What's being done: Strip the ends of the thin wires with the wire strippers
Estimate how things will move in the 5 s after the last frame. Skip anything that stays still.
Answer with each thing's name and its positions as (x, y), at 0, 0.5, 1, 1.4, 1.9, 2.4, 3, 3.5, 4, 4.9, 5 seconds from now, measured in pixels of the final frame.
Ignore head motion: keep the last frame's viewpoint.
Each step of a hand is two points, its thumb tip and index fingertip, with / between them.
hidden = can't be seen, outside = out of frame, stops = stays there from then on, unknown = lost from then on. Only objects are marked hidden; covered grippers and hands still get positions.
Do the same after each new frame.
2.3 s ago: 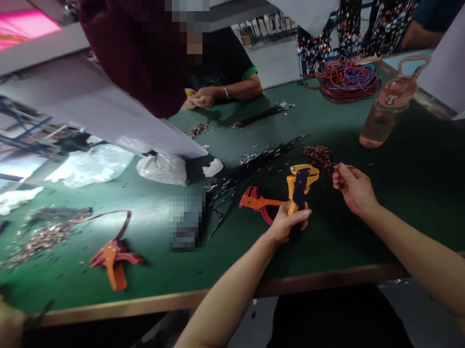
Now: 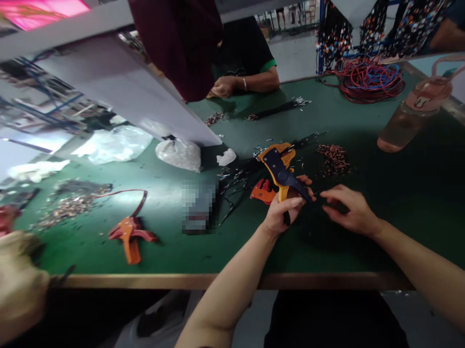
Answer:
yellow and blue wire stripper: (278, 169) (293, 174) (297, 177) (298, 179) (300, 178) (301, 177) (297, 177) stops
thin black wire: (322, 200) (352, 198) (362, 200) (363, 201) (363, 202) (356, 199) (358, 198) (358, 200) (367, 191) (360, 202) (360, 202)
left hand: (301, 200)/(305, 181) (308, 210)/(316, 186) (309, 212)/(316, 188) (312, 212)/(316, 195) (314, 208)/(313, 200) (316, 203)/(307, 203) (314, 205)/(308, 203) (315, 203)/(305, 206) (307, 215)/(319, 195) (311, 214)/(316, 199) (311, 214)/(316, 199)
right hand: (324, 203)/(317, 196) (335, 195)/(327, 195) (345, 196)/(332, 198) (344, 198)/(333, 200) (344, 199)/(332, 201) (342, 198)/(331, 200) (344, 197)/(332, 200) (343, 198)/(332, 201) (354, 189)/(342, 188) (345, 200)/(334, 203) (344, 200)/(334, 203)

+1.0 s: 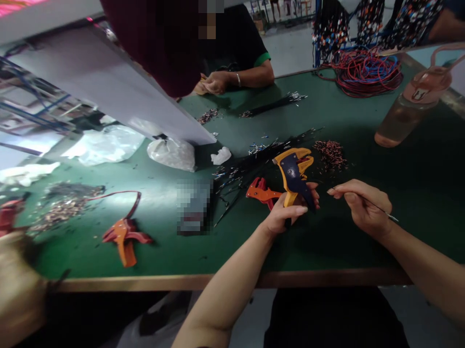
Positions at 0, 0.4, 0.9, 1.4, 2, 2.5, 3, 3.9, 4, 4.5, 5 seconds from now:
thin black wire: (359, 197) (360, 198) (360, 199) (353, 197) (355, 195) (355, 197) (365, 188) (357, 199) (357, 199) (355, 200) (352, 197)
left hand: (305, 211)/(313, 186) (308, 211)/(313, 192) (311, 206)/(310, 198) (312, 200)/(304, 201) (310, 203)/(305, 201) (312, 201)/(302, 204) (303, 214)/(316, 192) (307, 212)/(313, 197) (308, 212)/(313, 197) (311, 208)/(309, 201) (312, 203)/(304, 207)
right hand: (341, 194)/(329, 196) (340, 196)/(329, 198) (341, 196)/(328, 199) (339, 195)/(328, 198) (340, 195)/(329, 197) (340, 196)/(328, 198) (351, 186)/(339, 185) (341, 197)/(331, 201) (341, 197)/(331, 201) (341, 198)/(330, 202) (342, 195)/(330, 198)

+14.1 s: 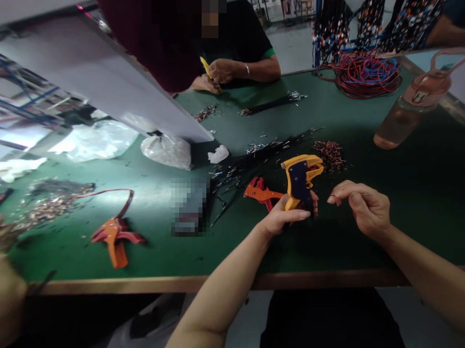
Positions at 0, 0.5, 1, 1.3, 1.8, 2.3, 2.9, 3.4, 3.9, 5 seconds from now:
yellow and blue wire stripper: (299, 182) (301, 180) (301, 179) (296, 178) (293, 178) (294, 179) (290, 177) (293, 178) (305, 188) (305, 192)
thin black wire: (341, 196) (342, 196) (343, 194) (341, 192) (342, 193) (343, 192) (348, 186) (355, 172) (358, 173) (351, 174)
left hand: (309, 216)/(314, 199) (312, 213)/(310, 206) (314, 207)/(304, 209) (311, 213)/(311, 203) (309, 212)/(309, 201) (311, 211)/(306, 204) (307, 215)/(311, 196) (304, 220)/(317, 193) (307, 230)/(322, 201) (312, 224)/(315, 215)
right hand: (348, 194)/(331, 201) (349, 194)/(333, 200) (348, 191)/(333, 197) (346, 188)/(332, 194) (347, 189)/(332, 194) (347, 188)/(334, 194) (355, 178)/(340, 184) (367, 166)/(351, 170) (365, 166)/(352, 175) (358, 163)/(351, 176)

